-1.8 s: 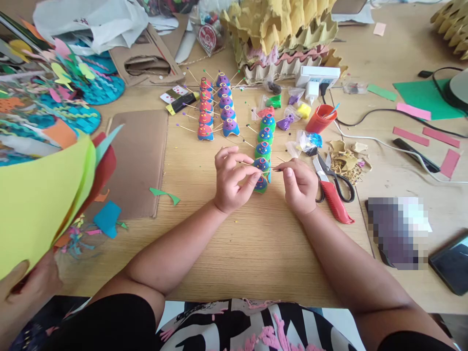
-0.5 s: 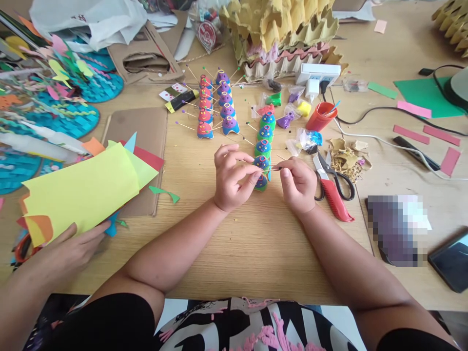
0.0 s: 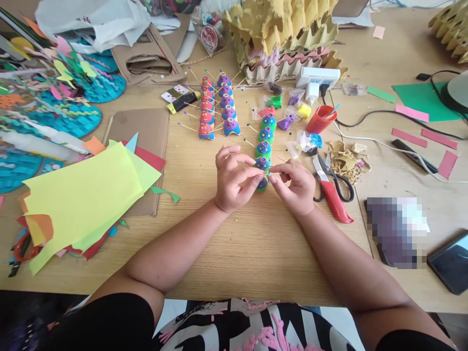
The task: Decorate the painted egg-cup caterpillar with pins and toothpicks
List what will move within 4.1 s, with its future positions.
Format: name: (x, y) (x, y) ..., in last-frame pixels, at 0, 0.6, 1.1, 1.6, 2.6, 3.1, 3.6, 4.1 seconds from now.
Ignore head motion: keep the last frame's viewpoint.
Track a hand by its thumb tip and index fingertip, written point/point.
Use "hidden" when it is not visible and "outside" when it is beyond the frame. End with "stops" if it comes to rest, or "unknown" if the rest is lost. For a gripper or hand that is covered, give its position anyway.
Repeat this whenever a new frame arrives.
toothpick with black clay tip: (272, 174) (274, 173) (319, 156) (303, 177) (297, 175) (288, 175) (285, 175) (283, 177)
left hand: (260, 174)/(259, 174) (260, 173)/(258, 173) (269, 183)/(264, 169) (264, 184)/(267, 166) (266, 182)/(267, 164) (263, 182)/(267, 165) stops
right hand: (268, 175)/(267, 172) (267, 174)/(267, 175) (308, 150)/(307, 158) (292, 175)/(295, 179) (285, 173)/(288, 179) (279, 174)/(280, 178) (277, 175)/(279, 179) (275, 177)/(277, 182)

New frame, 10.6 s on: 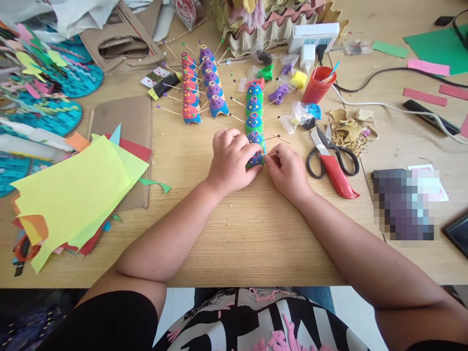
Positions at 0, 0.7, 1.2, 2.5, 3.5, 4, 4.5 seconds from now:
left hand: (260, 165)/(259, 152) (259, 165)/(260, 152) (259, 165)/(260, 152) (261, 158)/(258, 139) (229, 137)/(236, 126) (250, 149)/(252, 134) (238, 139)/(241, 142)
right hand: (265, 156)/(270, 160) (264, 156)/(271, 161) (264, 158)/(271, 161) (285, 150)/(285, 144) (288, 142)/(289, 145) (273, 146)/(275, 150) (296, 126)/(298, 124)

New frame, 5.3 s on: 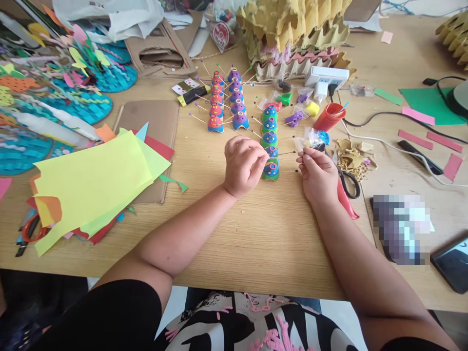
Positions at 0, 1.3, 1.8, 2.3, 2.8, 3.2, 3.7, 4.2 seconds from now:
plain wooden toothpick: (271, 159) (273, 159) (274, 159) (273, 154) (265, 158) (243, 192) (247, 189) hidden
left hand: (266, 156)/(265, 159) (268, 157)/(266, 159) (269, 157)/(267, 158) (268, 156)/(264, 155) (260, 150)/(247, 160) (252, 174)/(243, 177) (260, 192)/(258, 192) (250, 188)/(255, 197)
right hand: (302, 154)/(305, 149) (309, 151)/(309, 155) (308, 154)/(304, 159) (311, 155)/(309, 152) (320, 153)/(315, 155) (268, 192)/(270, 191) (259, 198)/(264, 196) (259, 200)/(263, 198)

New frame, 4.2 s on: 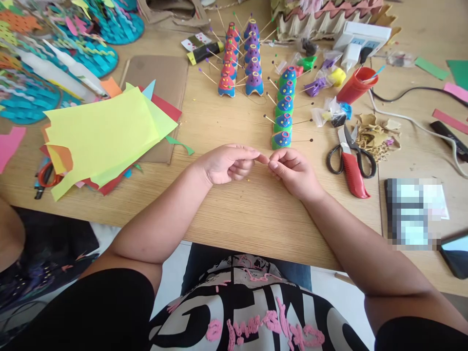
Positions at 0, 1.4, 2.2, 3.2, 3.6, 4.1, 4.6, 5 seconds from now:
left hand: (261, 153)/(264, 163) (266, 157)/(264, 160) (263, 158)/(262, 164) (267, 166)/(264, 170) (268, 166)/(264, 170) (266, 156)/(263, 165) (260, 149)/(266, 161) (260, 150)/(265, 163)
right hand: (269, 162)/(273, 165) (269, 162)/(271, 164) (265, 164)/(270, 166) (267, 171)/(271, 170) (268, 172)/(272, 171) (268, 168)/(272, 168) (267, 167)/(269, 165) (264, 172)/(269, 174)

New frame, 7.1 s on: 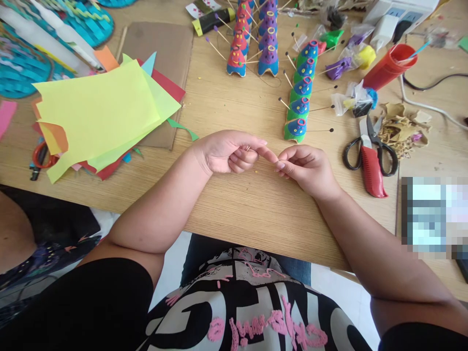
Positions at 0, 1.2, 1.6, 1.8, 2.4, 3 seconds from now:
plain wooden toothpick: (247, 147) hidden (276, 139) (279, 140) (282, 147) (287, 150)
left hand: (273, 142)/(273, 161) (279, 134)/(282, 149) (277, 141)/(273, 140) (281, 141)/(273, 141) (283, 148)/(278, 148) (290, 152)/(287, 149)
right hand: (274, 165)/(278, 164) (286, 153)/(286, 157) (286, 152)/(286, 154) (287, 150)/(286, 152) (281, 150)/(283, 153) (285, 151)/(289, 157)

